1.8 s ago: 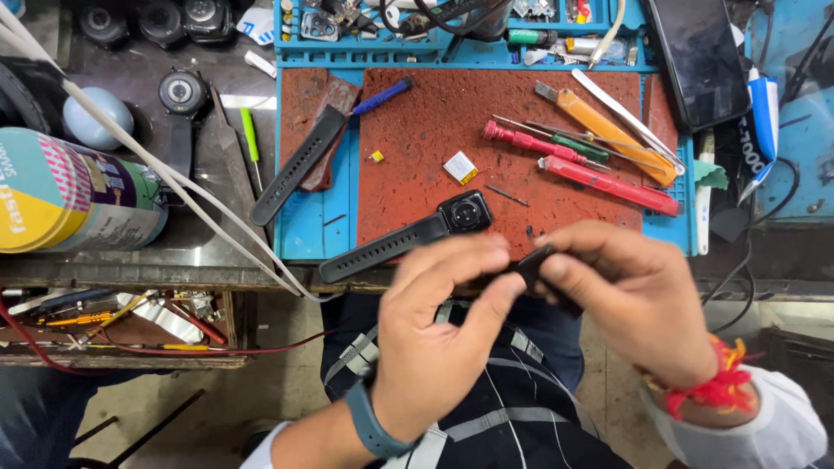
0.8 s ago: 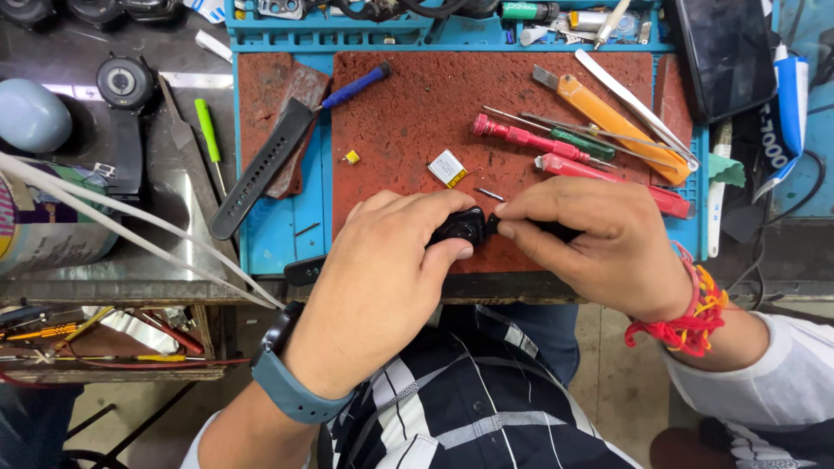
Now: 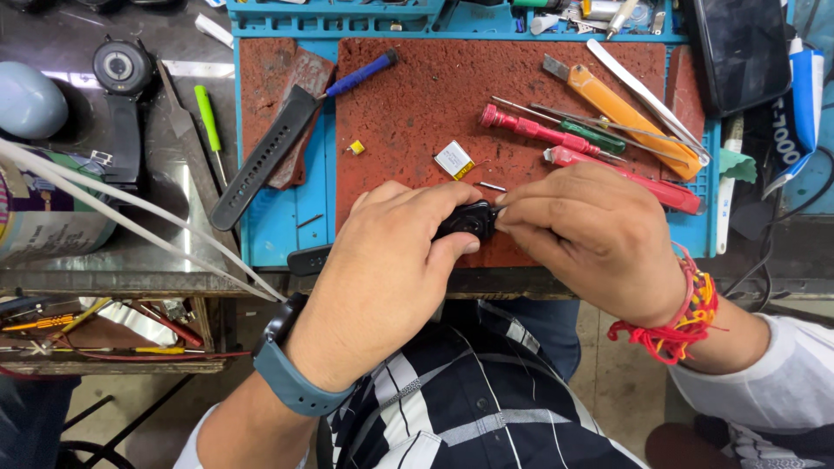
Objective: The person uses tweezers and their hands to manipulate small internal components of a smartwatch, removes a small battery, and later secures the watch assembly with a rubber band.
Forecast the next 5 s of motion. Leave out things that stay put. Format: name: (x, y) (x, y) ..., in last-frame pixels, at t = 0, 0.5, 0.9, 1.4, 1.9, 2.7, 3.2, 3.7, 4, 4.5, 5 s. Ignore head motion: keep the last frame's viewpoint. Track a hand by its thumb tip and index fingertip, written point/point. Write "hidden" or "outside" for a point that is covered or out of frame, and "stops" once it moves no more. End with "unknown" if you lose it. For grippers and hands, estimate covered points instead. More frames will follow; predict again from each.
black smartwatch: (470, 221) (448, 226) (441, 222) (440, 223) (445, 229) (449, 225) (446, 223) (432, 216) stops
black watch strap half: hidden hidden hidden (531, 230) (532, 239) (536, 236) (527, 231) (519, 227) (514, 224) (499, 226) (511, 219)
left hand: (474, 242)/(473, 204) (454, 245)/(456, 208) (442, 243)/(452, 207) (444, 242)/(450, 207) (448, 247)/(454, 209) (450, 243)/(456, 209) (449, 240)/(455, 209) (433, 236)/(444, 202) (431, 234)/(446, 192) stops
right hand: (509, 230)/(511, 216) (503, 234)/(486, 217) (495, 233)/(482, 214) (491, 229)/(490, 203) (494, 231)/(491, 212) (498, 227)/(495, 211) (494, 230)/(489, 220) (491, 227)/(474, 212) (486, 223)/(488, 205) (478, 226)/(525, 219) (489, 222)/(546, 212)

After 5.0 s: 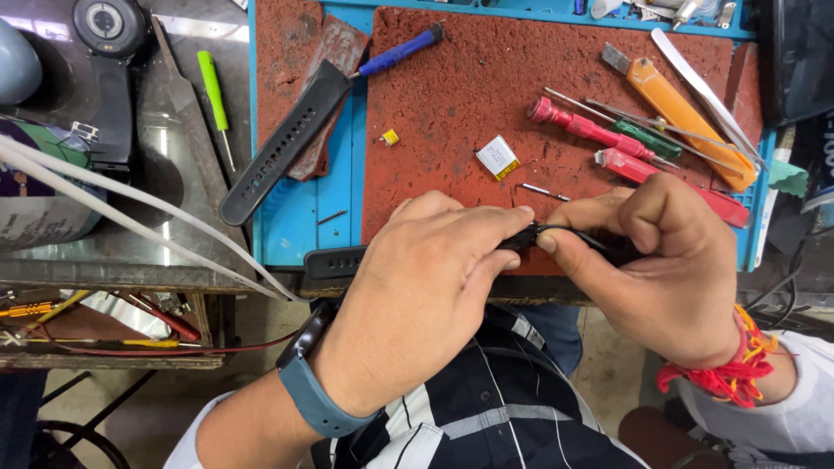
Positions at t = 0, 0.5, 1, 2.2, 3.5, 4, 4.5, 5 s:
black smartwatch: (517, 240) (521, 237) (519, 239) (536, 234) (542, 240) (545, 254) (548, 246) (542, 247)
black watch strap half: (589, 241) (560, 227) (586, 245) (597, 254) (607, 252) (599, 272) (611, 257) (601, 273)
left hand: (505, 263)/(526, 212) (519, 261)/(530, 215) (520, 261)/(530, 215) (511, 257)/(536, 211) (522, 259)/(547, 217) (519, 267)/(553, 222) (528, 260)/(554, 224) (527, 262)/(546, 226)
right hand: (559, 240)/(637, 238) (552, 233)/(565, 227) (556, 245)/(553, 229) (560, 237)/(575, 226) (572, 246)/(650, 250) (558, 251)/(638, 277) (570, 245)/(646, 251) (560, 261)/(601, 250)

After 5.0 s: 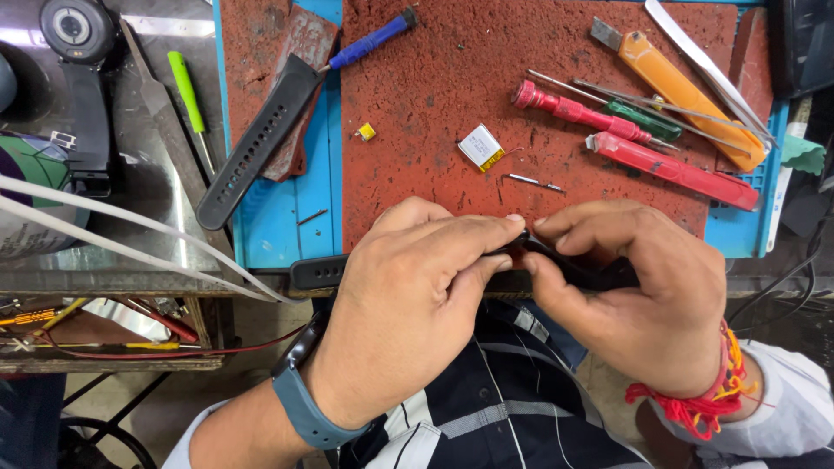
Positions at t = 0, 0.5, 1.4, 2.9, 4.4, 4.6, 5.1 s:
black smartwatch: (511, 246) (512, 241) (501, 271) outside (416, 459) (411, 451) outside
black watch strap half: (580, 271) (596, 261) (596, 261) outside hidden hidden hidden
left hand: (496, 262)/(514, 223) (501, 264)/(516, 225) (512, 292)/(521, 244) outside outside/(430, 443) outside/(415, 435) outside
right hand: (537, 258)/(579, 245) (547, 249)/(602, 240) (669, 236)/(748, 244) outside outside outside unknown

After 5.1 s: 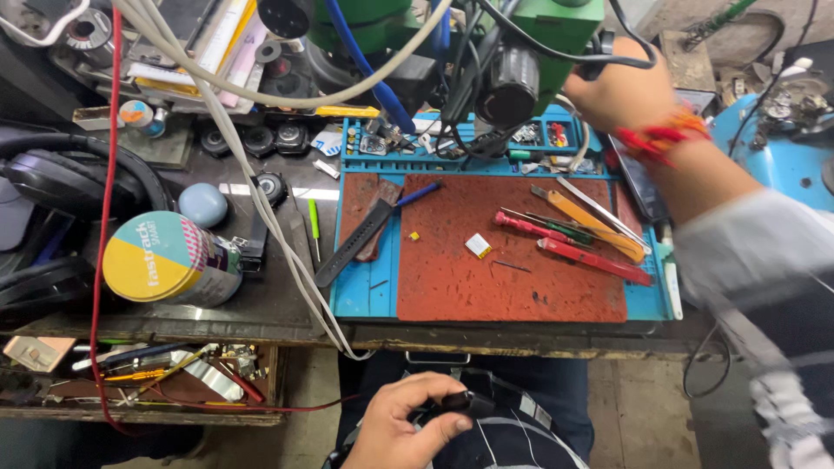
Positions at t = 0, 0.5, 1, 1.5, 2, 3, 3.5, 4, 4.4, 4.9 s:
black smartwatch: (456, 401) (574, 391) (551, 411) (530, 358) (534, 393) (540, 403) (550, 403) (537, 374) (540, 360) (462, 285)
orange rubber band: hidden (572, 347) (571, 387) (669, 373) (544, 367) (552, 385) (552, 405) (542, 383) (545, 372) (549, 300)
left hand: (466, 428)/(459, 399) (576, 423)/(573, 385) (537, 422)/(558, 400) (520, 377)/(525, 350) (549, 408)/(549, 378) (533, 431)/(535, 395) (542, 424)/(537, 390) (531, 398)/(500, 360) (537, 388)/(516, 349) (455, 307)/(451, 276)
right hand: (558, 69)/(577, 70) (594, 361)/(576, 350) (586, 381)/(581, 380) (688, 380)/(657, 374) (554, 393)/(532, 344) (623, 372)/(616, 382) (601, 411)/(588, 423) (586, 392)/(575, 405) (581, 382)/(569, 395) (697, 330)/(679, 306)

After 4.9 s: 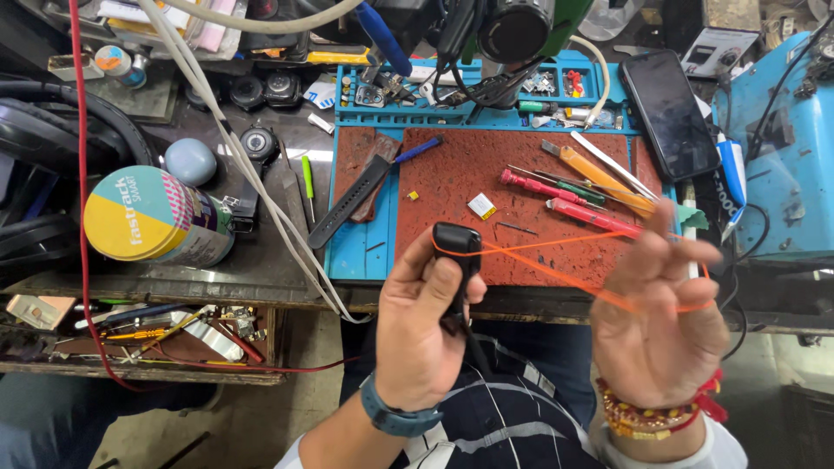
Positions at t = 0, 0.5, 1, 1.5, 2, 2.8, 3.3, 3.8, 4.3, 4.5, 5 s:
black smartwatch: (456, 244) (538, 318) (474, 285) (529, 290) (535, 306) (510, 313) (535, 271) (449, 306) (442, 304) (441, 297) (448, 307)
orange rubber band: (554, 261) (536, 281) (526, 307) (545, 286) (540, 301) (517, 309) (544, 287) (463, 318) (453, 316) (451, 309) (457, 319)
left hand: (447, 267)/(445, 234) (525, 337)/(535, 305) (458, 302)/(467, 276) (514, 311)/(514, 277) (521, 323)/(540, 296) (490, 324)/(515, 265) (523, 333)/(491, 283) (449, 316)/(447, 284) (446, 308)/(443, 284) (446, 304)/(442, 279) (452, 313)/(445, 287)
right hand: (725, 296)/(706, 268) (530, 262)/(502, 246) (662, 356)/(615, 366) (554, 311)/(541, 263) (543, 320)/(533, 290) (516, 333)/(515, 271) (549, 279)/(555, 264) (630, 78)/(630, 70) outside (575, 18)/(586, 16) outside

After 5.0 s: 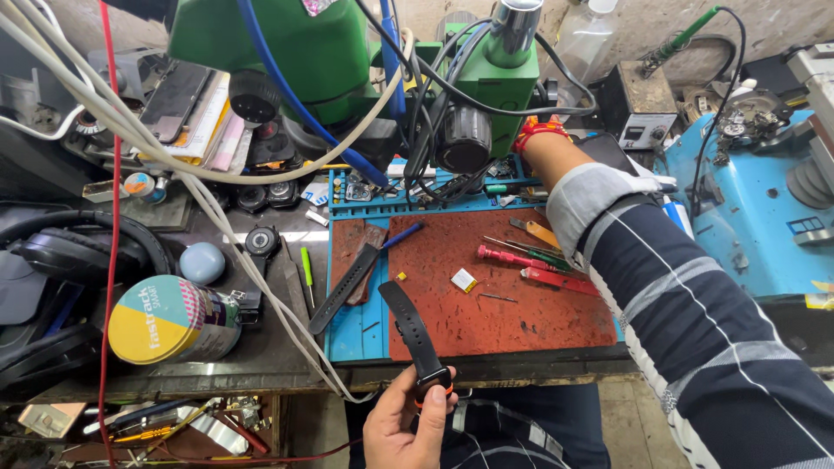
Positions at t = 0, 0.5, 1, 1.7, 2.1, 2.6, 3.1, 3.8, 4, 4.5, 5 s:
black smartwatch: (435, 383) (428, 378) (449, 378) (454, 369) (498, 391) (547, 437) (462, 420) (498, 409) (511, 421) (498, 410) outside
orange rubber band: (444, 393) (440, 388) (462, 389) (467, 381) (482, 401) (539, 446) (440, 423) (483, 419) (484, 419) (487, 420) outside
pink rubber band: hidden hidden hidden hidden (582, 377) (542, 393) (511, 424) (549, 395) (517, 374) (533, 375) (515, 420)
left hand: (438, 389)/(432, 364) (434, 386)/(429, 358) (454, 389)/(453, 358) (459, 379)/(461, 353) (509, 398)/(507, 363) (555, 460)/(564, 425) (470, 426)/(473, 389) (511, 421)/(511, 391) (531, 435)/(526, 406) (514, 427)/(515, 394) outside/(546, 453)
right hand: (467, 116)/(474, 107) (552, 105)/(563, 85) outside outside (565, 427)/(544, 320) (547, 404)/(507, 367) (578, 414)/(547, 421) (532, 431)/(515, 321) (512, 410)/(490, 331) (516, 436)/(500, 321) (520, 385)/(476, 366)

